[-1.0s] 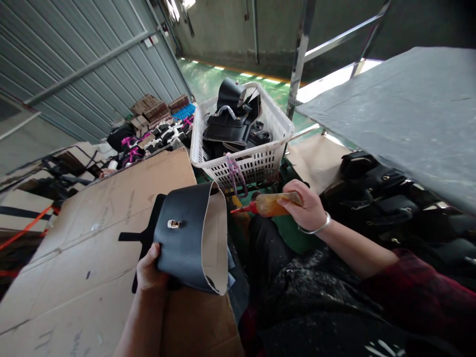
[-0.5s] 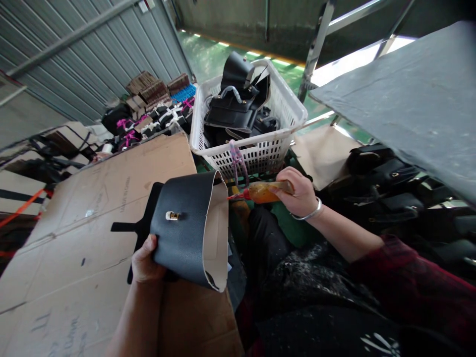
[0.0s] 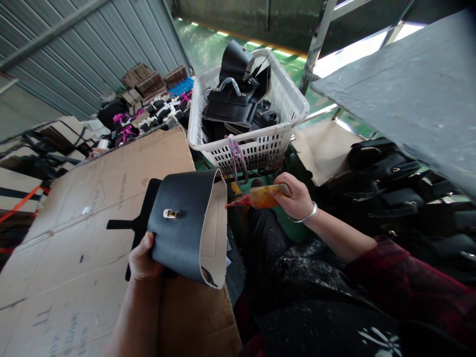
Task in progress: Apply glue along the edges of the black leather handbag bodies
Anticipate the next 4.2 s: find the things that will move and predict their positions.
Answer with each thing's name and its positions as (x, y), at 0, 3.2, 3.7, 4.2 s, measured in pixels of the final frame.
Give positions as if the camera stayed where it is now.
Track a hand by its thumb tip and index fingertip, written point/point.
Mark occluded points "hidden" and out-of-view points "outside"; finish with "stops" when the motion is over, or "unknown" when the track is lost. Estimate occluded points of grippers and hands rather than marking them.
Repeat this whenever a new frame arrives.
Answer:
black leather handbag body: (187, 226) (165, 222) (171, 214) (175, 208)
glue bottle with red nozzle: (262, 197) (272, 221) (284, 208) (277, 194)
left hand: (150, 234)/(156, 227) (119, 209)/(118, 201) unknown
right hand: (270, 190)/(277, 192) (281, 210)/(279, 212) (296, 198)/(295, 199) (285, 184)/(289, 184)

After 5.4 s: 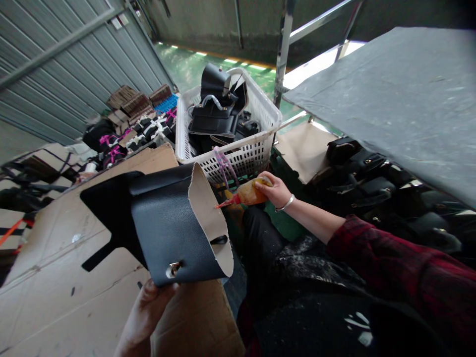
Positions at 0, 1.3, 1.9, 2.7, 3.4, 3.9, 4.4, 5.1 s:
glue bottle with red nozzle: (251, 192) (259, 208) (261, 211) (259, 201) (266, 220) (267, 220) (265, 216) (269, 231)
left hand: (174, 285)/(174, 273) (177, 286)/(182, 276) (177, 284)/(182, 273) (177, 286)/(182, 278) (179, 284)/(185, 272) (179, 287)/(185, 276) (181, 286)/(187, 274) (182, 286)/(187, 278)
right hand: (254, 185)/(259, 184) (260, 200)/(267, 199) (265, 203)/(270, 201) (265, 192)/(268, 193) (270, 210)/(275, 209) (269, 211)/(274, 210) (267, 207)/(274, 207) (269, 220)/(276, 218)

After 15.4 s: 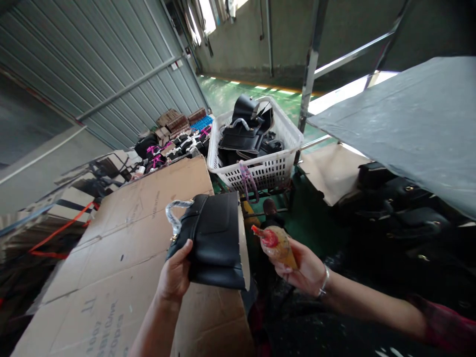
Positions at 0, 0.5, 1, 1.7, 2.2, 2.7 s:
black leather handbag body: (210, 240) (200, 231) stops
glue bottle with red nozzle: (280, 249) (276, 224) (264, 220) (267, 214) (267, 230) (273, 232)
left hand: (191, 238)/(195, 235) (176, 254)/(180, 248) (177, 253)/(179, 248) (177, 251)/(180, 246) (175, 253)/(179, 243) (178, 249)/(181, 242)
right hand: (277, 234)/(265, 235) (280, 215)/(286, 216) (266, 212)/(272, 212) (271, 205)/(277, 207) (268, 220)/(273, 222) (274, 222)/(280, 225)

